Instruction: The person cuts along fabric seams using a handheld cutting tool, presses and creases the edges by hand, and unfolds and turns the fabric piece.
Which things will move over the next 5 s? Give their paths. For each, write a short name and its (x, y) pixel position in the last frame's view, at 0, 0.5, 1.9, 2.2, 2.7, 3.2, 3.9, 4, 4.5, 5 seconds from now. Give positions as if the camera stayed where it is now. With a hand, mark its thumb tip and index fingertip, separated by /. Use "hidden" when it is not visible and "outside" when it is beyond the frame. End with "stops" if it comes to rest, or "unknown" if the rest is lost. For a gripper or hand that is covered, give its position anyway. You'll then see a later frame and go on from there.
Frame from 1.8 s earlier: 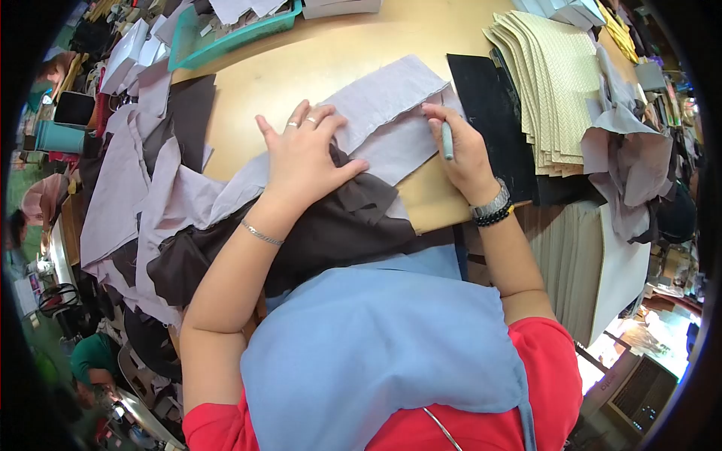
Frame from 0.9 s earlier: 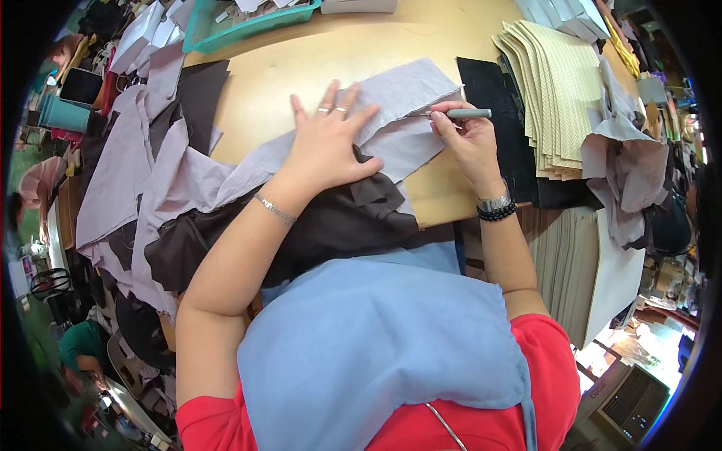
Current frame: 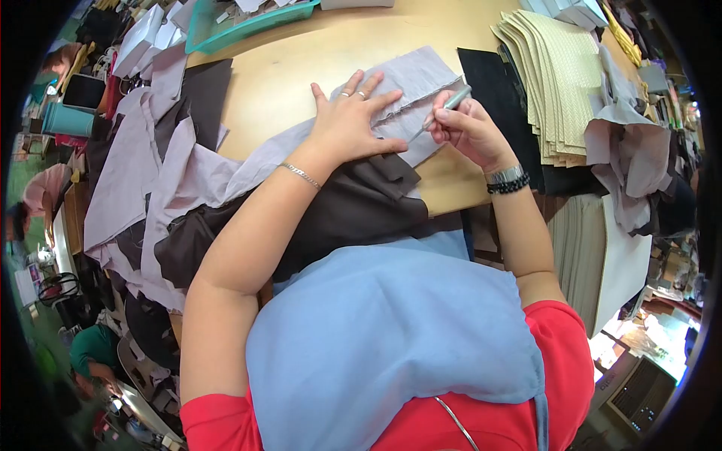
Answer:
grey-handled cutting tool: (449, 105) (447, 94) (441, 92) (436, 94) (431, 97) (445, 98) (421, 103) (420, 103) (417, 105) (441, 101)
right hand: (439, 112)/(435, 111) (426, 97)/(428, 98) (416, 99)/(420, 97) (413, 101)/(416, 100) (407, 103)/(409, 104) (424, 101)/(425, 102) (398, 112)/(399, 110) (398, 110)/(399, 108) (395, 115)/(395, 115) (423, 104)/(423, 104)

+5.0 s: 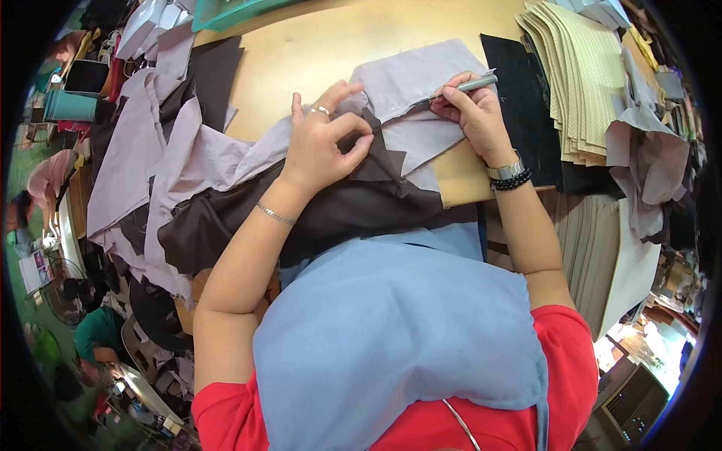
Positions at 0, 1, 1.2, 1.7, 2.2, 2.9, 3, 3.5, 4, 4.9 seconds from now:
grey-handled cutting tool: (465, 87) (463, 88) (463, 91) (463, 94) (448, 102) (430, 103) (430, 104) (461, 104) (527, 75) (517, 72)
lavender and dark brown sewn fabric piece: (336, 189) (336, 188) (337, 186) (338, 186) (338, 189) (336, 192) (336, 192) (334, 188) (340, 166) (316, 162)
left hand: (367, 143)/(364, 128) (373, 140)/(360, 130) (386, 141)/(382, 101) (388, 136)/(378, 97) (384, 154)/(382, 99) unknown
right hand: (446, 89)/(446, 89) (444, 91)/(443, 90) (440, 96)/(442, 93) (438, 100)/(440, 96) (423, 109)/(425, 105) (409, 111)/(409, 112) (410, 113)/(410, 114) (452, 122)/(443, 121) (518, 82)/(523, 74) (432, 75)/(425, 54)

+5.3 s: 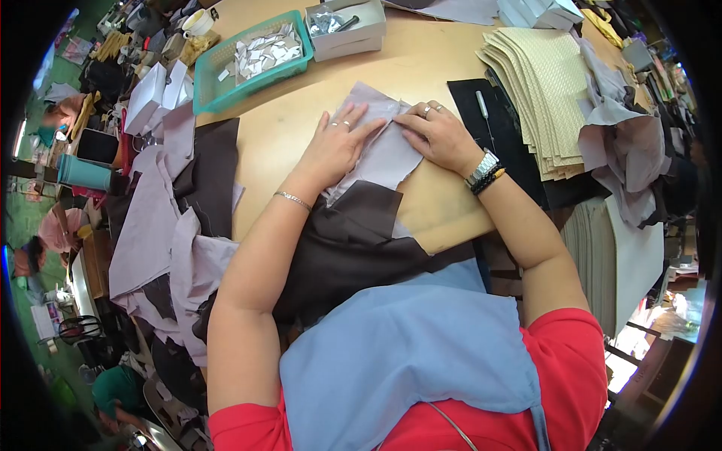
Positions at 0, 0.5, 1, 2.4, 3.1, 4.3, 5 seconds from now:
lavender and dark brown sewn fabric piece: (319, 228) (317, 224) (318, 223) (317, 224) (318, 225) (322, 249) (321, 254)
left hand: (361, 138)/(383, 119) (359, 137)/(385, 118) (359, 140)/(382, 118) (360, 142)/(379, 127) (351, 136)/(363, 121) (360, 194)/(332, 152) unknown
right hand: (409, 134)/(398, 118) (407, 134)/(399, 117) (407, 133)/(398, 116) (396, 137)/(390, 117) (385, 154)/(377, 142) (380, 163)/(365, 159) (382, 168)/(365, 163)

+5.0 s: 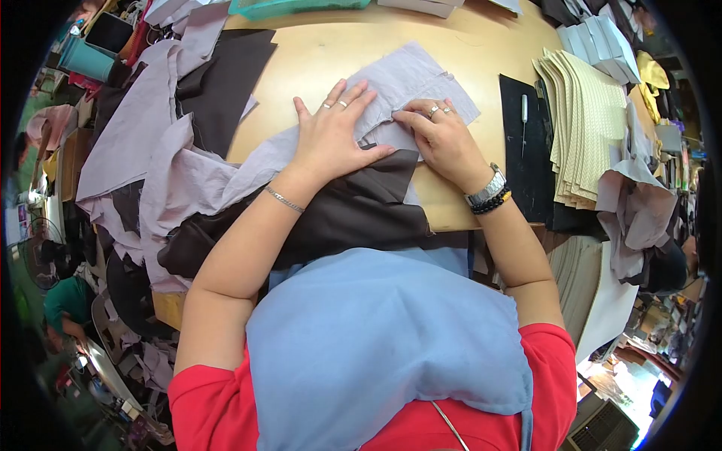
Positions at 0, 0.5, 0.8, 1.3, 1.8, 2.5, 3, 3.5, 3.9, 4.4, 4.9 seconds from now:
lavender and dark brown sewn fabric piece: (322, 197) (321, 197) (321, 198) (320, 200) (318, 202) (312, 203) (304, 206) (304, 209) (300, 208) (303, 208) (299, 191)
right hand: (415, 129)/(400, 117) (414, 130)/(400, 110) (413, 132)/(393, 117) (406, 134)/(381, 127) (398, 140)/(373, 132) (386, 149)/(371, 138) (385, 151)/(374, 143) (387, 151)/(366, 140) (390, 156)/(372, 139) (413, 112)/(407, 95) (405, 102)/(395, 91)

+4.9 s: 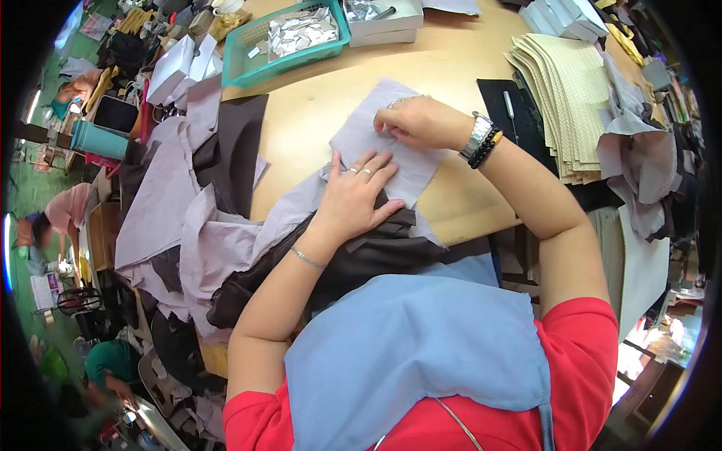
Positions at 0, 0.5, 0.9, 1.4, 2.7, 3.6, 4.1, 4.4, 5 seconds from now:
lavender and dark brown sewn fabric piece: (322, 235) (325, 237) (332, 234) (324, 238) (316, 250) (397, 203) (676, 107) (658, 155) (658, 155)
lavender and dark brown sewn fabric piece: (167, 186) (167, 186) (167, 186) (167, 186) (167, 186) (167, 186) (167, 186) (167, 186) (168, 232)
left hand: (400, 202)/(392, 165) (400, 206)/(393, 166) (401, 206)/(392, 167) (385, 222)/(378, 183) (371, 230)/(365, 201) (421, 263)/(416, 223) (380, 229)/(375, 197) (311, 211)/(294, 183) (160, 183)/(169, 184)
right hand: (395, 133)/(384, 126) (406, 122)/(396, 115) (405, 175)/(395, 143) (413, 127)/(425, 84) (405, 174)/(398, 134) (447, 184)/(447, 131) (669, 146)/(676, 131) (669, 160)/(680, 152) (453, 183)/(447, 165)

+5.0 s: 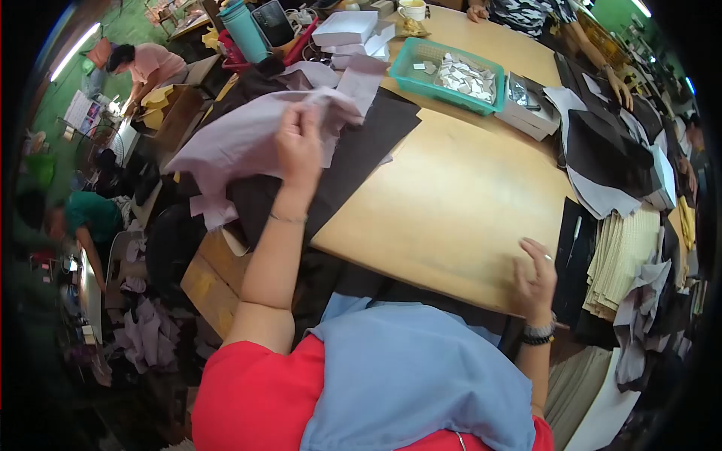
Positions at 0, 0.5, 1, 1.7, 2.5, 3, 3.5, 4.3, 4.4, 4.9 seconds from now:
lavender and dark brown sewn fabric piece: (288, 147) (392, 205) (416, 200) (437, 222) (315, 14) (383, 119) (393, 180) (414, 202) (414, 202) (394, 194)
left hand: (312, 104)/(315, 112) (464, 259)/(465, 264) (288, 90)/(317, 81) (390, 210)/(384, 172) unknown
right hand: (518, 261)/(523, 245) (501, 237)/(501, 212) (483, 233)/(497, 211) (489, 178)/(482, 164) outside (523, 92)/(515, 89) (516, 221)/(513, 218) (534, 431)/(498, 434) (483, 337)/(479, 324) (573, 241)/(573, 243)

